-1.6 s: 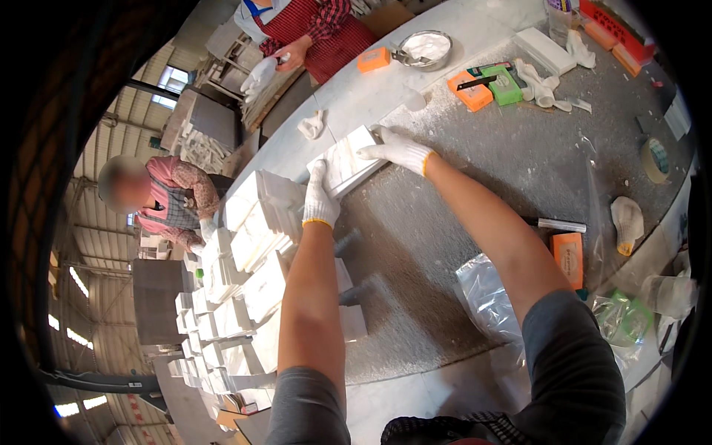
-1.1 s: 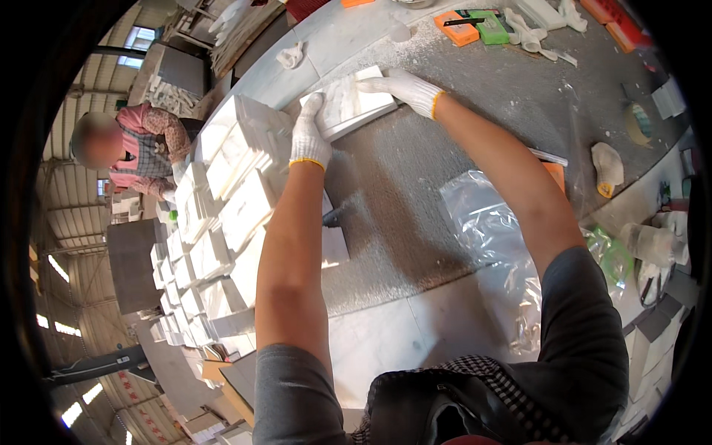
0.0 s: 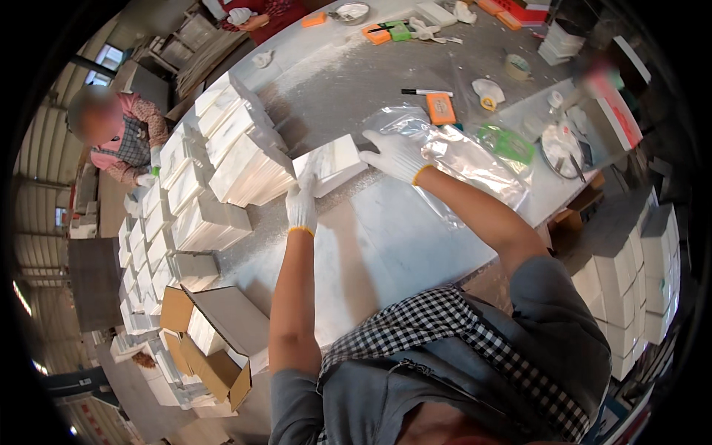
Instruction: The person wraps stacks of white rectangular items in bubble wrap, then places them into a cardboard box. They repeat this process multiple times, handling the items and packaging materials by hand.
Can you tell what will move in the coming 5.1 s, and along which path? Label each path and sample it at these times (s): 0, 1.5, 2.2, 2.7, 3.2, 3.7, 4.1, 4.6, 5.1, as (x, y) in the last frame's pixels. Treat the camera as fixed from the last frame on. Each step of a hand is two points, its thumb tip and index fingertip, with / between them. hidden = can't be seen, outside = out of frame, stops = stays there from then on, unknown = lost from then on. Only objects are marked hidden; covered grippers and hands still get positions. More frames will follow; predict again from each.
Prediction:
pile of clear plastic sheets: (467, 167) (453, 167) (448, 175) (454, 173) (460, 170) (466, 176) (480, 181) (485, 184) (476, 186)
clear plastic wrapping sheet: hidden hidden hidden hidden hidden (436, 197) (445, 201) (451, 211) (423, 217)
left hand: (308, 176)/(308, 180) (413, 278)/(410, 268) (396, 266)/(392, 257) (407, 258)/(405, 249) (411, 266)/(411, 256) (411, 210)/(415, 205) (412, 215)/(418, 215) (421, 208)/(430, 220) (373, 220)/(380, 224)
right hand: (365, 156)/(372, 136) (456, 175)/(460, 174) (455, 121)/(457, 117) (449, 178)/(455, 176) (450, 189)/(457, 187) (415, 238)/(415, 232) (471, 202)/(470, 196) (449, 252)/(450, 246) (450, 223)/(453, 195)

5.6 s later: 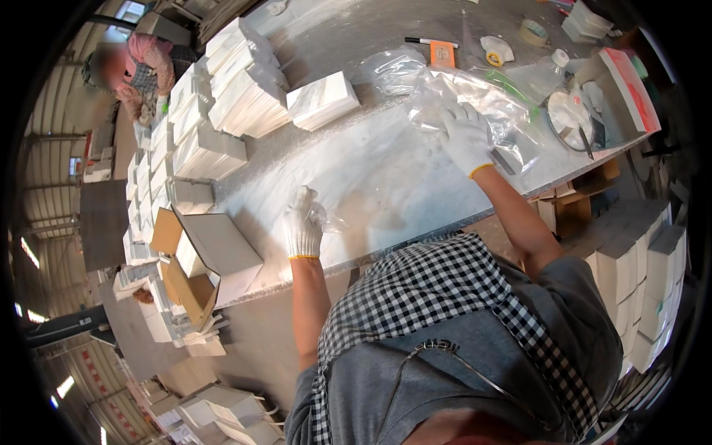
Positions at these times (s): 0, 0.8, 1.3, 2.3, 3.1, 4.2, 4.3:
clear plastic wrapping sheet: (350, 206) (296, 271) (194, 306) (296, 232) (283, 215) (298, 198) (301, 197)
left hand: (302, 188)/(311, 193) (305, 228)/(311, 230) (294, 180)/(295, 182) (374, 208)/(362, 199) (382, 226)/(366, 205) stops
right hand: (438, 135)/(438, 109) (341, 233)/(330, 220) (350, 236)/(339, 228) (417, 280)/(422, 280) (371, 198)/(377, 188) (363, 130)/(363, 114) (363, 131)/(363, 114)

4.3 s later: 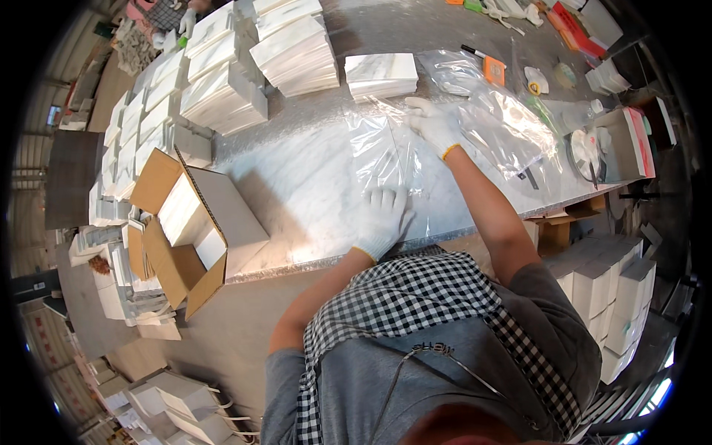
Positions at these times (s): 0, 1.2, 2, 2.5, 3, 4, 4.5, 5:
clear plastic wrapping sheet: (387, 161) (386, 142) (376, 123) (376, 123) (376, 123) (376, 123) (386, 142) (383, 137)
grey-veined white marble tile: hidden (381, 69) (375, 72) (379, 106) (386, 146) stops
left hand: (409, 216)/(401, 196) (415, 188)/(407, 160) (418, 192)/(410, 161) (417, 193)/(407, 164) (410, 208)/(407, 184) stops
right hand: (407, 118)/(407, 102) (411, 132)/(412, 120) (389, 85)/(375, 57) (393, 130)/(381, 95) (398, 161)/(383, 133) (394, 168)/(379, 141) (398, 110)/(407, 102) (400, 112)/(402, 110)

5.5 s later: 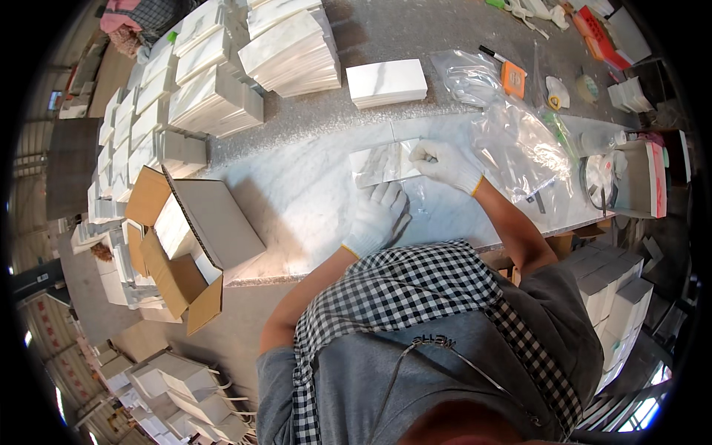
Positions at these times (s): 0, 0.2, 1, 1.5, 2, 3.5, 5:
clear plastic wrapping sheet: (389, 172) (390, 173) (404, 205) (404, 205) (404, 205) (392, 217) (383, 104)
white marble tile: (386, 78) (386, 78) (386, 78) (384, 79) (381, 135) (391, 152) (394, 159)
left hand: (406, 216)/(402, 195) (404, 213)/(400, 194) (414, 193)/(418, 162) (417, 195)/(419, 170) (416, 210)/(416, 181) (363, 181)/(354, 170) (365, 139)/(370, 139)
right hand: (417, 163)/(416, 162) (419, 166)/(419, 163) (435, 131)/(428, 119) (396, 97)/(380, 57) (397, 158)/(383, 112) (423, 208)/(426, 203) (433, 47)/(401, 54)

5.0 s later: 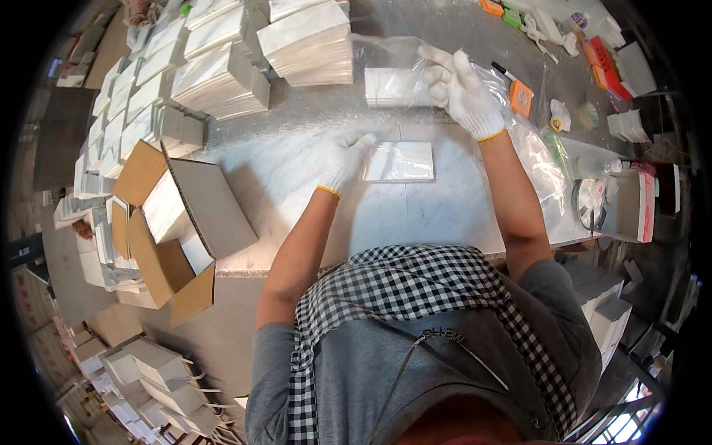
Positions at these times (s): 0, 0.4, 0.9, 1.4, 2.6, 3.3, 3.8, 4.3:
clear plastic wrapping sheet: (398, 106) (401, 123) (396, 163) (391, 165) (393, 151) (402, 145) (392, 159) (391, 161)
white marble tile: (398, 161) (399, 161) (392, 223) stops
white marble tile: (397, 82) (397, 82) (397, 82) (401, 83) (412, 57) (446, 57) (433, 77) (428, 93)
left hand: (369, 138)/(374, 139) (370, 137)/(375, 138) (370, 177)/(373, 180) (369, 135)/(374, 138) (381, 120)/(377, 121) (381, 92)/(412, 103) (401, 103)/(400, 105) (400, 105)/(398, 108)
right hand: (455, 57)/(422, 59) (415, 138)/(426, 117) (409, 188)/(418, 163) (426, 111)/(438, 79) (417, 80)/(423, 43) (446, 86)/(468, 51) (444, 98)/(448, 57) (449, 127)/(435, 78)

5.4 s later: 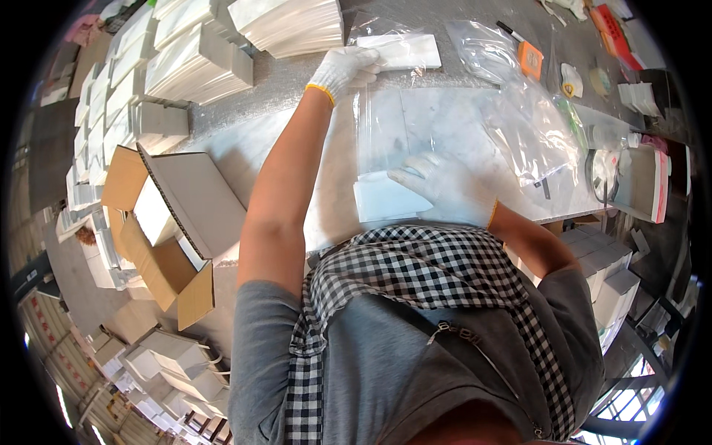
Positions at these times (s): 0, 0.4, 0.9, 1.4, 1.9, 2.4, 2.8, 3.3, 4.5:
clear plastic wrapping sheet: (392, 117) (393, 114) (396, 109) (390, 215) (397, 229) (392, 209) (398, 201) (400, 205) (402, 214)
white marble tile: (400, 49) (400, 49) (400, 49) (400, 49) (400, 49) (400, 49) (393, 45) (386, 112) (403, 212)
left hand: (377, 53)/(375, 59) (380, 52)/(378, 58) (386, 41)/(391, 54) (416, 263)/(417, 239) (400, 266)/(408, 263) (404, 246)/(412, 222) (402, 250)/(413, 215) (406, 247)/(422, 213) (400, 189)/(402, 177)
right hand: (412, 215)/(395, 173) (399, 222)/(391, 175) (412, 163)/(424, 118) (438, 185)/(425, 176) (434, 239)/(434, 232) (448, 125)/(447, 101) (407, 65)/(396, 25) (404, 142)/(401, 86) (424, 213)/(417, 181)

